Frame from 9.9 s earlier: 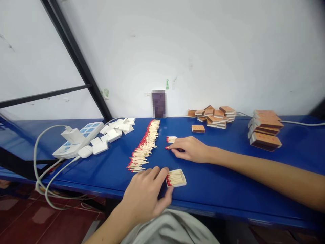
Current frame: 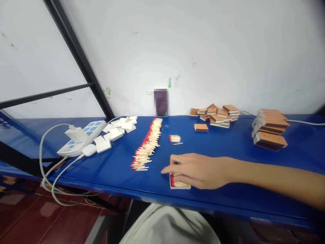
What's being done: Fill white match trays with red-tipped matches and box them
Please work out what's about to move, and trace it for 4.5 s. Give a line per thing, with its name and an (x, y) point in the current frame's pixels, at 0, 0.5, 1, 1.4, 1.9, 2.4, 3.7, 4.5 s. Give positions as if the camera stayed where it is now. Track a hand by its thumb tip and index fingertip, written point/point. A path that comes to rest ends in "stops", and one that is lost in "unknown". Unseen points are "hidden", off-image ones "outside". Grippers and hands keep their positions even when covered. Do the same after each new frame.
orange matchbox sleeve: (201, 127) (201, 127) (201, 127) (201, 127) (201, 127) (201, 127) (200, 129) (205, 172)
right hand: (177, 179)/(163, 175) (177, 175)/(163, 173) (177, 172)/(169, 171) (177, 170)/(173, 176) (179, 172)/(174, 174) (182, 171)/(182, 178) (200, 133)/(196, 132) (210, 184)/(189, 168)

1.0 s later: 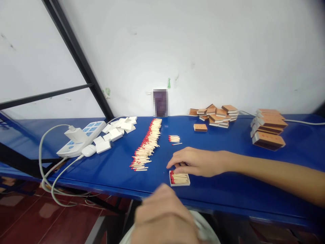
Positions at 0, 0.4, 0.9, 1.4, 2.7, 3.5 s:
orange matchbox sleeve: (200, 127) (200, 127) (200, 127) (200, 127) (199, 130) (204, 172)
right hand: (177, 172)/(168, 171) (177, 171)/(172, 176) (178, 172)/(173, 175) (182, 171)/(181, 178) (199, 133)/(195, 132) (209, 184)/(188, 168)

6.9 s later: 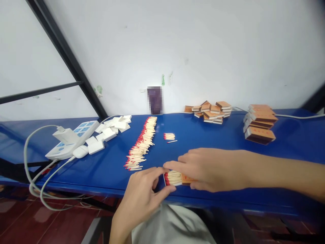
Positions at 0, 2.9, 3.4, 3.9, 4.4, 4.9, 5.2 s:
empty white match tray: hidden hidden hidden hidden (118, 125) (119, 123) (164, 180)

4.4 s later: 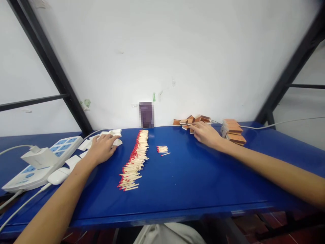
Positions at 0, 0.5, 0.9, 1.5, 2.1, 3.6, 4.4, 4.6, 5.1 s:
empty white match tray: (108, 140) (112, 138) (165, 195) stops
orange matchbox sleeve: hidden hidden (184, 137) (173, 142) stops
orange matchbox sleeve: hidden hidden hidden (188, 138) (193, 146) stops
small bunch of red-tipped matches: (162, 149) (162, 149) (162, 149) (162, 149) (163, 150) (165, 164) stops
left hand: (116, 144)/(120, 138) (119, 136)/(119, 135) (162, 204)/(176, 203) (141, 209)/(147, 212) (148, 207)/(151, 222) (157, 203)/(157, 182) (157, 202)/(157, 186) (156, 204)/(156, 181) (120, 191)/(120, 185)
right hand: (196, 132)/(189, 129) (195, 133)/(188, 130) (190, 139)/(183, 138) (190, 141)/(188, 142) (168, 160)/(155, 146) (170, 169)/(166, 169) (173, 172)/(164, 171) stops

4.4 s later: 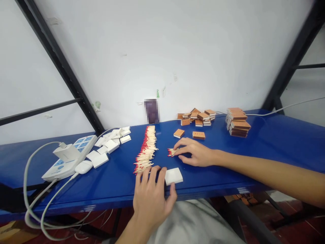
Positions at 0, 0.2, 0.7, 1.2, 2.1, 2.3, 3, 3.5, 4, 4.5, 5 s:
left hand: (169, 183)/(168, 171) (169, 183)/(167, 165) (137, 172)/(136, 168) (143, 171)/(145, 171) (167, 177)/(165, 176) (164, 175)/(166, 180) (164, 177)/(167, 171) (164, 183)/(169, 188) (166, 185)/(171, 183) (167, 182)/(169, 176) (169, 183)/(170, 173)
right hand: (181, 158)/(172, 158) (181, 159)/(173, 159) (181, 160)/(171, 159) (181, 159)/(171, 158) (181, 157)/(172, 158) (180, 157)/(174, 158) (181, 158)/(180, 159) (182, 158)/(182, 160) (183, 161)/(176, 163) (183, 160)/(178, 160) (180, 158)/(181, 160)

